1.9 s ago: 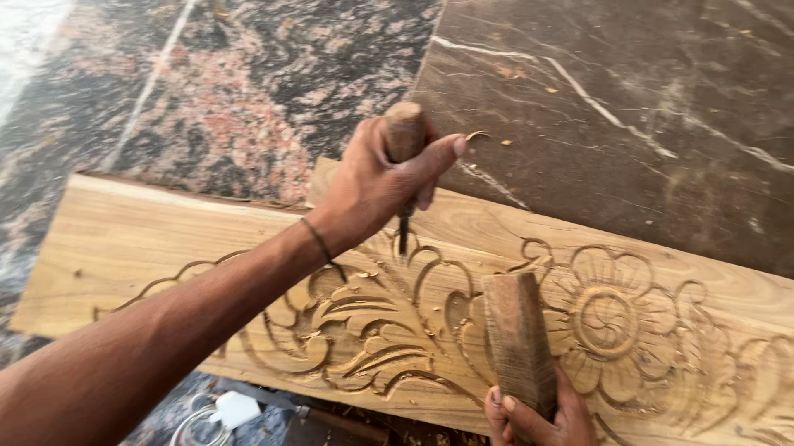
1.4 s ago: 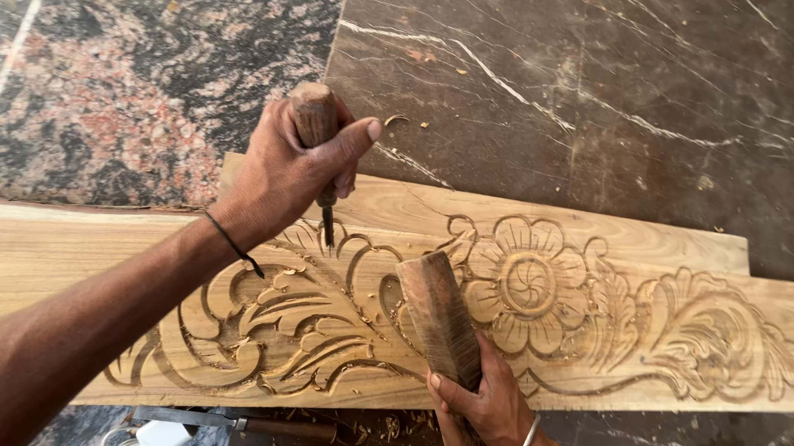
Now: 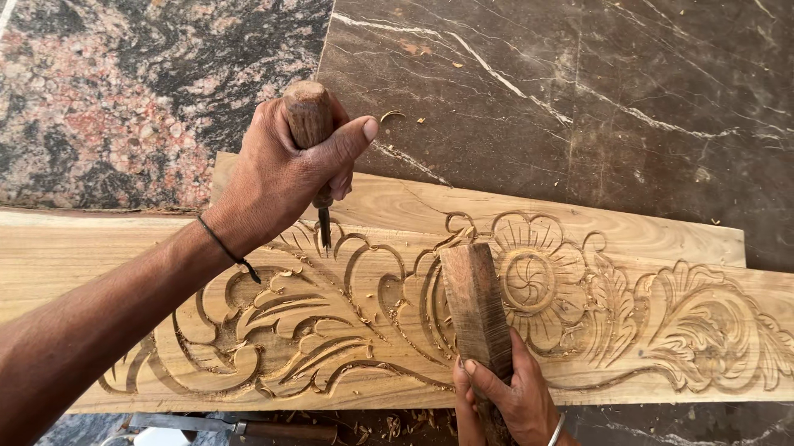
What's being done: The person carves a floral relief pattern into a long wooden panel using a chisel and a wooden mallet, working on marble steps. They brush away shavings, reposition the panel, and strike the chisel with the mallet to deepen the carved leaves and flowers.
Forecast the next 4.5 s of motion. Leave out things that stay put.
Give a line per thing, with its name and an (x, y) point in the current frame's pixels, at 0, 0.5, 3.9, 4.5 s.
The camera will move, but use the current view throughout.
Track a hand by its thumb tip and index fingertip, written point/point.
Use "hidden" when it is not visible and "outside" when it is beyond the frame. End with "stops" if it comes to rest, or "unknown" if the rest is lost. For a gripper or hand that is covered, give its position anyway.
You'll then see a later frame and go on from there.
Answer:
wooden-handled chisel: (314, 144) (313, 145) (510, 162) (490, 146)
wooden block mallet: (479, 325) (480, 318) (573, 91) (571, 80)
left hand: (373, 125)/(347, 161) (369, 138)/(350, 170) (518, 186)/(502, 181) (499, 172)/(480, 167)
right hand: (471, 360)/(474, 338) (472, 356)/(475, 333) (482, 352)/(490, 358) (480, 352)/(487, 360)

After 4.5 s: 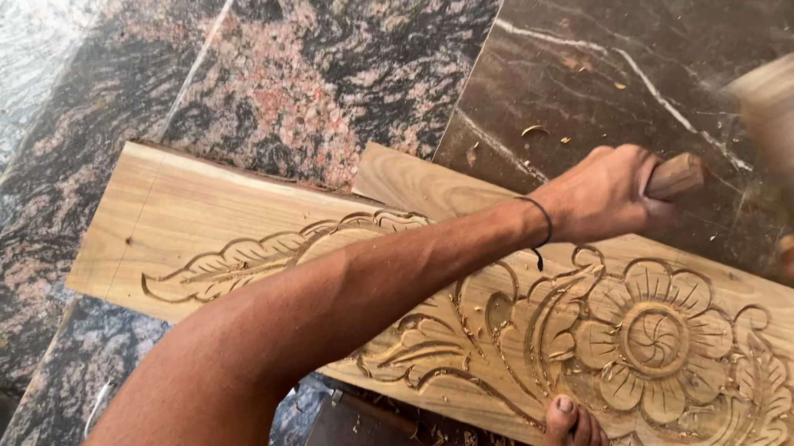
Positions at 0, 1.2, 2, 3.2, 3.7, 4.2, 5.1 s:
wooden-handled chisel: (660, 183) (595, 156) (564, 149) (497, 167) (587, 154) (595, 173) (629, 188)
wooden block mallet: (767, 118) (705, 142) (720, 91) (619, 98) (720, 169) (733, 191) outside
left hand: (667, 215)/(638, 203) (614, 176)/(591, 175) (592, 159)/(559, 169) (535, 129)/(523, 148) (628, 163)/(592, 173) (638, 191)/(616, 188) (647, 216)/(617, 206)
right hand: (569, 396)/(574, 407) (715, 206)/(737, 164) (704, 175)/(772, 82) (639, 184)/(679, 73) (680, 237)/(722, 177) (699, 258)/(746, 207) (705, 255)/(755, 214)

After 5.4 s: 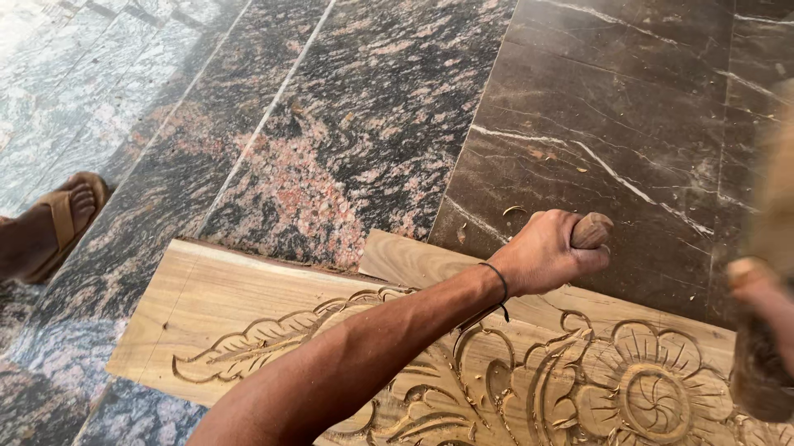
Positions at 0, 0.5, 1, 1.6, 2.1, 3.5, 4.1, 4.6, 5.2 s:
wooden-handled chisel: (583, 238) (556, 226) (547, 228) (539, 229) (513, 217) (488, 259) (511, 271) (503, 275) (480, 261)
wooden block mallet: (769, 254) (715, 193) (635, 224) (631, 224) (591, 206) (669, 435) stops
left hand: (600, 259)/(573, 253) (578, 240)/(563, 241) (571, 240)/(549, 245) (563, 237)/(541, 243) (535, 213)/(519, 228) (527, 238)/(495, 260) (557, 261)/(524, 277) (550, 263)/(515, 278) (521, 242)/(492, 260)
right hand: (688, 311)/(724, 255) (677, 283)/(701, 205) (673, 281)/(677, 196) (663, 270)/(683, 191) (624, 262)/(648, 176) outside outside outside outside

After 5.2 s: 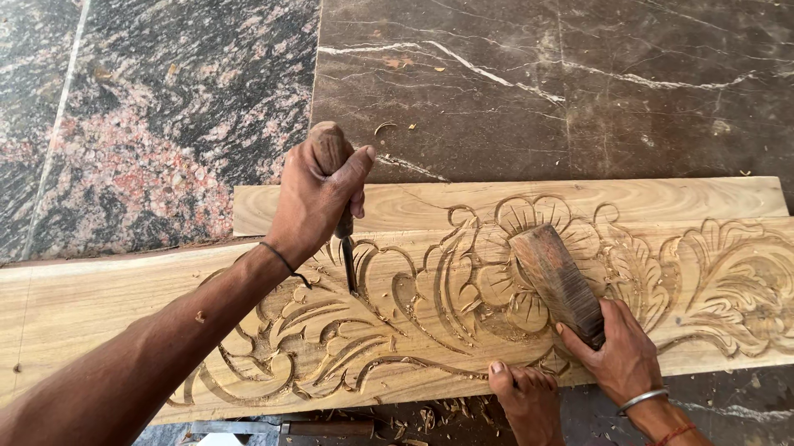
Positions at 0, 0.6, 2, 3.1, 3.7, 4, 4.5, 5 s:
wooden-handled chisel: (336, 180) (350, 172) (516, 212) (532, 248) (511, 291) (514, 285) (525, 271) (545, 269)
wooden block mallet: (561, 285) (564, 288) (569, 285) (578, 298) (636, 269) (614, 252) (618, 262) (627, 254)
left hand: (370, 148)/(349, 175) (386, 149)/(374, 165) (536, 239)/(538, 209) (540, 283)/(542, 261) (473, 324)/(528, 301) (476, 315)/(525, 294) (511, 313)/(536, 265) (525, 303)/(545, 270)
right hand: (563, 330)/(599, 305) (565, 330)/(602, 307) (571, 332)/(601, 304) (498, 391)/(499, 371) (497, 384)/(499, 371) (498, 380)/(501, 373) (500, 385)/(500, 376) (504, 389)/(503, 376)

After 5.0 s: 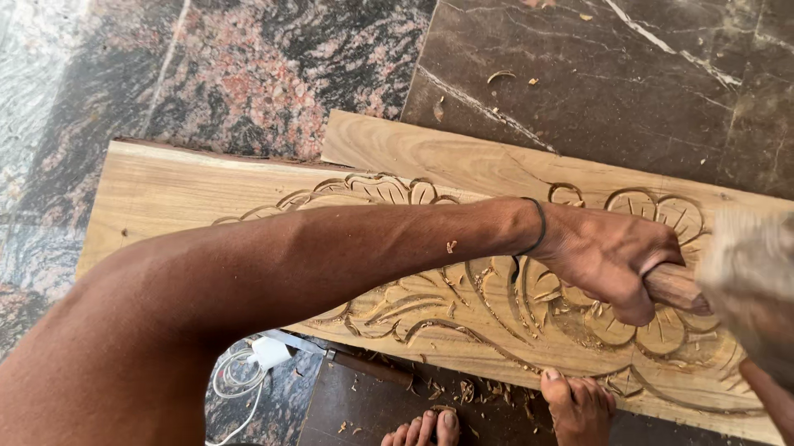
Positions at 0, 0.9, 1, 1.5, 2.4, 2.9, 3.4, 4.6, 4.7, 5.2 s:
wooden-handled chisel: (666, 284) (707, 245) (708, 235) (719, 225) (699, 156) (666, 122) (631, 93) (573, 85) (575, 82) (552, 86)
wooden block mallet: (757, 291) (774, 237) (773, 221) (779, 388) (748, 165) (732, 50) (700, 32) outside outside outside
left hand: (629, 315)/(662, 284) (683, 274)/(674, 247) (693, 274)/(678, 252) (690, 259)/(677, 257) (687, 191)/(669, 182) (666, 155)/(644, 145) (639, 126)/(617, 114) (603, 105)/(574, 121) (597, 108)/(570, 123) (579, 105)/(549, 120)
right hand: (548, 388)/(552, 375) (550, 396)/(553, 379) (550, 397)/(556, 378) (553, 391)/(560, 385) (556, 389)/(560, 389) (561, 386)/(565, 389) (565, 384)/(572, 390) (555, 356)/(552, 342) (627, 242)/(627, 206) (575, 312)/(581, 317)

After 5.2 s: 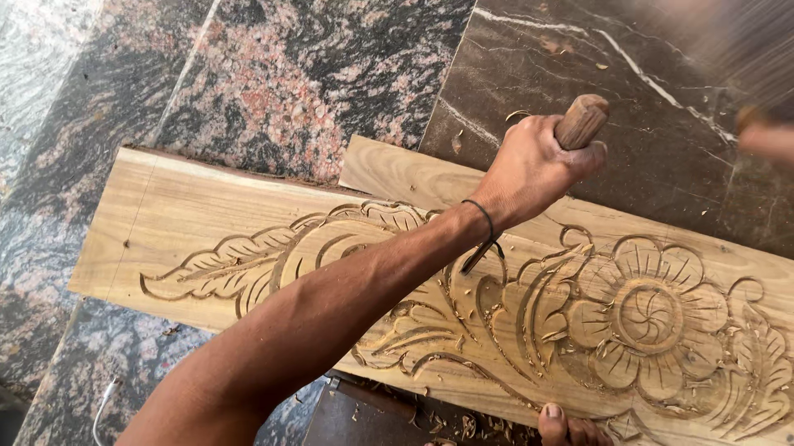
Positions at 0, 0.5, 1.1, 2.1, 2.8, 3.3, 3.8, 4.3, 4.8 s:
wooden-handled chisel: (572, 134) (552, 144) (531, 149) (495, 154) (489, 175) (470, 185) (462, 182) (463, 188) (463, 189)
wooden block mallet: (738, 56) (638, 92) (601, 88) (578, 81) (647, 1) (524, 114) (607, 12) (536, 60) (525, 95)
left hand: (598, 155)/(566, 165) (588, 150)/(554, 165) (564, 149)/(544, 157) (532, 148)/(507, 175) (526, 159)/(506, 183) (507, 159)/(490, 184) (499, 157)/(482, 185) (498, 162)/(482, 188) (496, 164)/(483, 189)
right hand: (573, 348)/(579, 354) (628, 242)/(622, 177) (663, 161)/(632, 42) (628, 129)/(616, 46) (613, 109)/outside (601, 149)/(558, 35) (585, 121)/outside (603, 161)/(554, 26) (600, 167)/(556, 41)

